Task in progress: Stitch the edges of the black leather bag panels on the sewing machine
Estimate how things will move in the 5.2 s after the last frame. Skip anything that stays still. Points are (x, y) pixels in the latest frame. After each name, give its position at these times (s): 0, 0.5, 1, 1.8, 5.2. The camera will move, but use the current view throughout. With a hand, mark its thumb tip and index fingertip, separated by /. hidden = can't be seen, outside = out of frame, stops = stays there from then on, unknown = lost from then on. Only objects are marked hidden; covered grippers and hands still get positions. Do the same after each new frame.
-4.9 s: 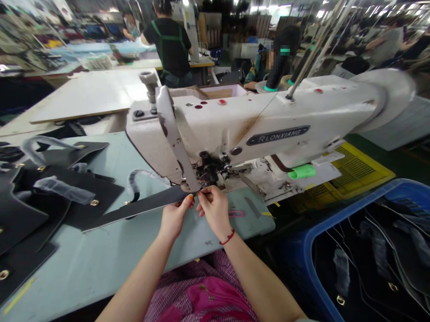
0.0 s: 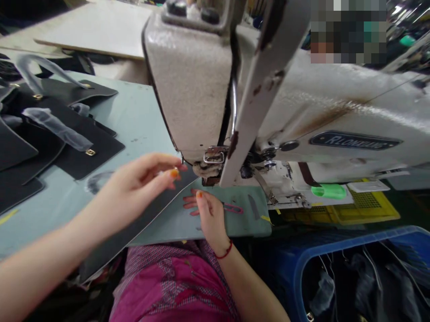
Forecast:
black leather bag panel with wrapped handle: (138, 224) (135, 223) (165, 240) (184, 249) (189, 234)
right hand: (199, 193)/(188, 194) (191, 177)/(191, 196) (194, 181)/(201, 198) (196, 184)/(206, 200) unknown

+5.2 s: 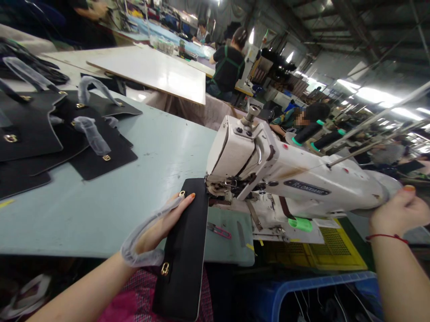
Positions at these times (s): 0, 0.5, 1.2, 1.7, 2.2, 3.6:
black leather bag panel with wrapped handle: (183, 249) (173, 257) (155, 274) (147, 217) (180, 179) (180, 179)
black leather bag panel with wrapped handle: hidden hidden hidden outside outside (163, 248)

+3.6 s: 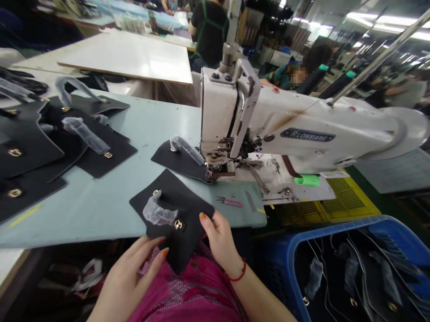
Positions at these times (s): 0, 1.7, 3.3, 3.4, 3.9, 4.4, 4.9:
black leather bag panel with wrapped handle: (172, 215) (155, 294) (150, 266) (148, 262) (121, 273) (114, 273) (119, 265)
left hand: (164, 253)/(166, 235) (105, 264)/(126, 264) unknown
right hand: (201, 213)/(192, 210) (252, 243)/(218, 245) (177, 239)/(166, 243) (171, 239)/(158, 241) (144, 243)/(126, 240) (142, 238)/(124, 238) (143, 233)/(133, 237)

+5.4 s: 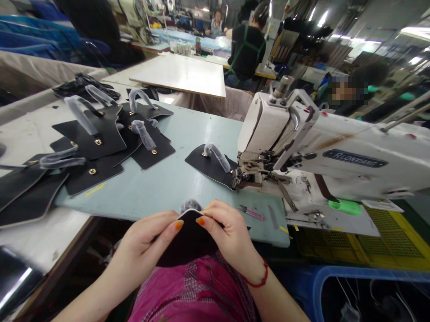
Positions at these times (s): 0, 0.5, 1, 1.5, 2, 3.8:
black leather bag panel with wrapped handle: (189, 240) (171, 192) (189, 217) (214, 163) (217, 176) (211, 170)
left hand: (179, 224)/(182, 234) (173, 245)/(190, 233) (183, 236)/(187, 231) (226, 174)/(225, 177) unknown
right hand: (199, 218)/(193, 227) (231, 213)/(213, 205) (204, 235)/(198, 238) (234, 187)/(232, 200) (238, 180)/(231, 191) (234, 177)/(225, 187)

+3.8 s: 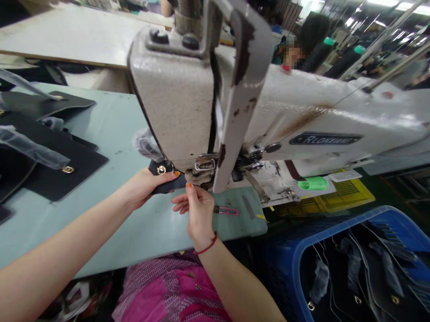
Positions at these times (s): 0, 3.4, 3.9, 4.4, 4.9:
black leather bag panel with wrapped handle: (165, 174) (135, 202) stops
pink thread snips: (227, 210) (173, 184) (228, 210) (237, 207) (237, 207)
right hand: (190, 182)/(181, 198) (177, 191)/(182, 189) (227, 216)/(225, 210) (200, 199)/(194, 204) (196, 201)/(200, 216)

